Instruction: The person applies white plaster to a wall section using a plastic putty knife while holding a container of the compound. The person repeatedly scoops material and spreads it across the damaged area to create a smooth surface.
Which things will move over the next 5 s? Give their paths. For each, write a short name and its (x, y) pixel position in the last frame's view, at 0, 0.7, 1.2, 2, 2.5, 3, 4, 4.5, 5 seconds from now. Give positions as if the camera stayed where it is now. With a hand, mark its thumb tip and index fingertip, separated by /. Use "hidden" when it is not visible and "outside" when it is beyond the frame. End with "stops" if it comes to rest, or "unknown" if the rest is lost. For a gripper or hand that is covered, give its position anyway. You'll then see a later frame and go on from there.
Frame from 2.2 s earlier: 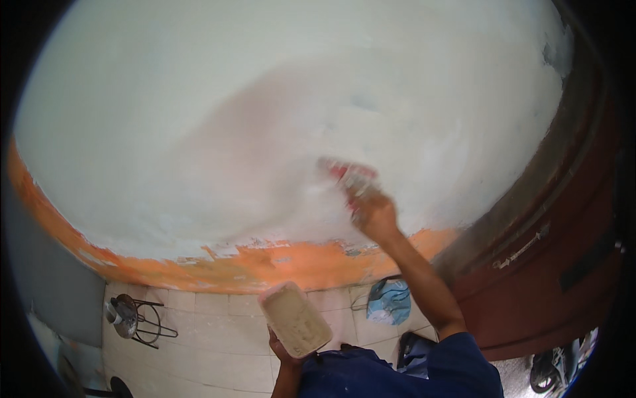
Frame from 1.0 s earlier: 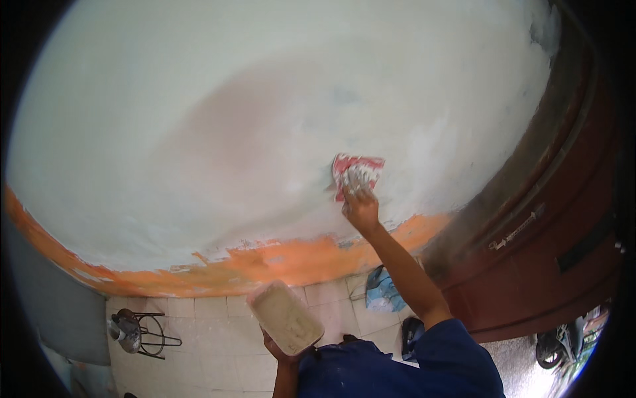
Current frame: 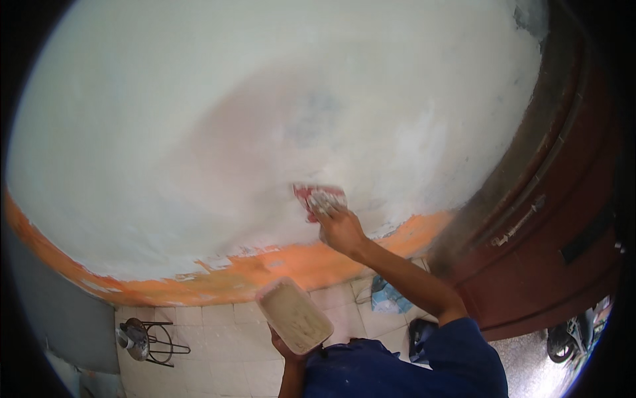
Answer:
red plastic putty knife: (318, 200) (312, 143) (354, 97) (392, 95) (365, 217) (404, 132) (402, 123) (355, 38) (410, 64)
rectangular plastic tub of plaster: (295, 316) (293, 324) (285, 333) (282, 330) (300, 330) (305, 333) (295, 323) (302, 319) (298, 326)
left hand: (275, 326)/(288, 307) (273, 330)/(287, 316) (260, 344)/(274, 324) (267, 342)/(274, 319) (310, 346)/(295, 321) (284, 342)/(297, 324) (274, 332)/(292, 312) (275, 326)/(292, 308) (304, 342)/(286, 317)
right hand: (326, 216)/(312, 199) (308, 174)/(297, 153) (345, 143)/(337, 116) (387, 131)/(382, 104) (374, 225)/(364, 215) (397, 160)/(395, 143) (400, 151)/(392, 133) (372, 77)/(353, 51) (423, 95)/(412, 78)

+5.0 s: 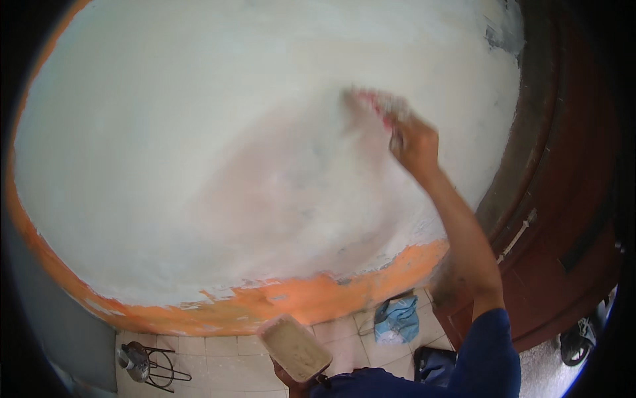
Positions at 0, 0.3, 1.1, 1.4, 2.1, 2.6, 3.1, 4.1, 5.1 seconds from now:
red plastic putty knife: (383, 106) (341, 109) (327, 151) (313, 227) (306, 190) (330, 108) (311, 228) (341, 107) (320, 151)
rectangular plastic tub of plaster: (295, 348) (297, 347) (297, 348) (293, 350) (288, 347) (290, 350) (287, 350) (282, 350) (279, 359)
left hand: (299, 362)/(285, 341) (292, 355)/(287, 338) (279, 352)/(292, 338) (276, 359)/(290, 344) (277, 354)/(285, 338) (268, 357)/(284, 342) (264, 357)/(280, 341) (286, 359)/(279, 342) (258, 366)/(272, 350)
right hand: (397, 133)/(384, 119) (355, 141)/(339, 122) (324, 181)/(316, 162) (321, 246)/(309, 234) (312, 212)/(300, 197) (338, 142)/(326, 120) (326, 240)/(313, 228) (343, 148)/(334, 120) (323, 189)/(315, 173)

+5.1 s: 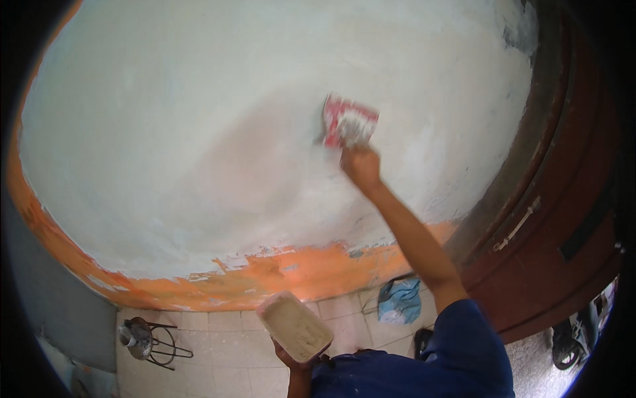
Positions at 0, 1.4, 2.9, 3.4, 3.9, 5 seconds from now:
red plastic putty knife: (349, 121) (347, 128) (333, 152) (360, 104) (337, 172) (326, 180)
rectangular plastic tub of plaster: (295, 327) (296, 319) (291, 317) (292, 316) (285, 319) (289, 310)
left hand: (274, 335)/(288, 318) (308, 329)/(291, 312) (302, 326)/(287, 310) (310, 325)/(290, 307) (284, 326)/(281, 311) (297, 320)/(282, 304)
right hand: (349, 157)/(343, 141) (350, 154)/(346, 135) (335, 176)/(326, 158) (362, 141)/(355, 119) (351, 196)/(341, 179) (335, 202)/(326, 186)

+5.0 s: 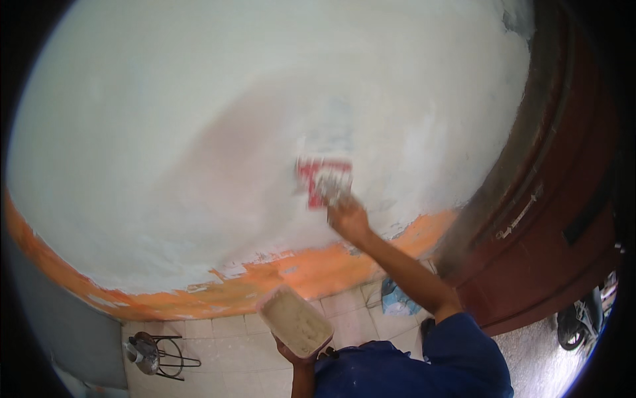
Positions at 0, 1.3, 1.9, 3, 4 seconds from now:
red plastic putty knife: (325, 181) (353, 123) (367, 143) (327, 225) (351, 322)
rectangular plastic tub of plaster: (295, 322) (302, 328) (295, 336) (303, 332) (331, 333)
left hand: (306, 334)/(288, 315) (307, 341)/(296, 321) (302, 348)/(290, 329) (321, 345)/(299, 325) (293, 335)/(318, 314)
right hand: (336, 205)/(326, 188) (354, 166)/(349, 146) (368, 169)/(364, 150) (335, 238)/(325, 224) (361, 318)/(357, 297)

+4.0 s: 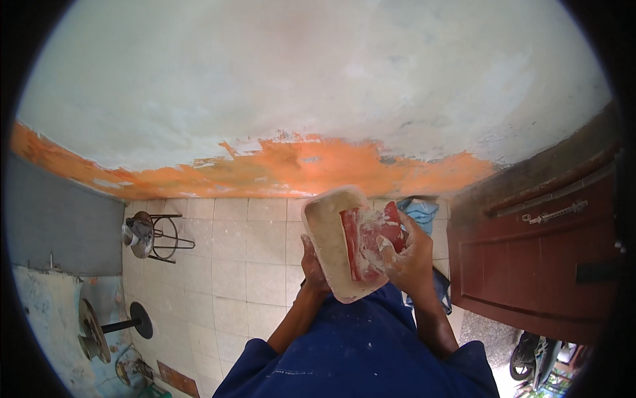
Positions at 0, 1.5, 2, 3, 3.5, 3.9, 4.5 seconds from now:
red plastic putty knife: (372, 240) (355, 235) (354, 239) (376, 244) (410, 227) (465, 184) (518, 81)
rectangular plastic tub of plaster: (342, 245) (352, 255) (343, 256) (323, 241) (357, 225) (379, 220) (378, 239)
left hand: (298, 236)/(334, 217) (313, 240)/(334, 220) (310, 239)/(325, 222) (307, 234)/(326, 218) (328, 222)/(347, 206) (347, 219)/(365, 203) (360, 249)/(373, 227)
right hand: (386, 239)/(389, 211) (358, 246)/(366, 211) (357, 249)/(369, 212) (397, 238)/(393, 215) (431, 225)/(414, 207) (478, 200)/(470, 179) (500, 93)/(514, 74)

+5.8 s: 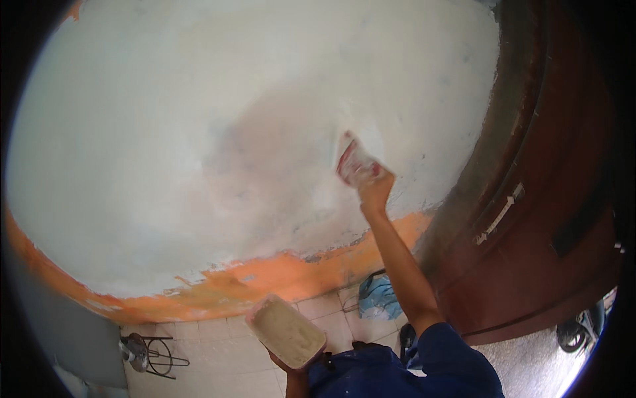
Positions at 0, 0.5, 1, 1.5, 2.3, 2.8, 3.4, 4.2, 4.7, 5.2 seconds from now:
red plastic putty knife: (356, 163) (348, 153) (367, 100) (353, 150) (359, 140) (336, 164) (341, 130) (337, 161) (353, 118) (351, 93)
rectangular plastic tub of plaster: (287, 332) (295, 334) (299, 334) (302, 330) (298, 340) (301, 337) (299, 339) (304, 339) stops
left hand: (285, 340)/(289, 325) (285, 341)/(299, 324) (302, 342)/(302, 324) (287, 340)/(295, 320) (281, 351)/(295, 332) (303, 347)/(298, 332) (315, 344)/(299, 330) (315, 348)/(299, 331) (309, 348)/(302, 333) (291, 355)/(294, 334)
right hand: (361, 168)/(358, 156) (342, 179)/(335, 153) (361, 122)/(360, 103) (366, 161)/(354, 139) (362, 161)/(356, 139) (345, 171)/(337, 158) (338, 157)/(328, 134) (337, 177)/(324, 162) (343, 146)/(334, 129) (351, 126)/(339, 101)

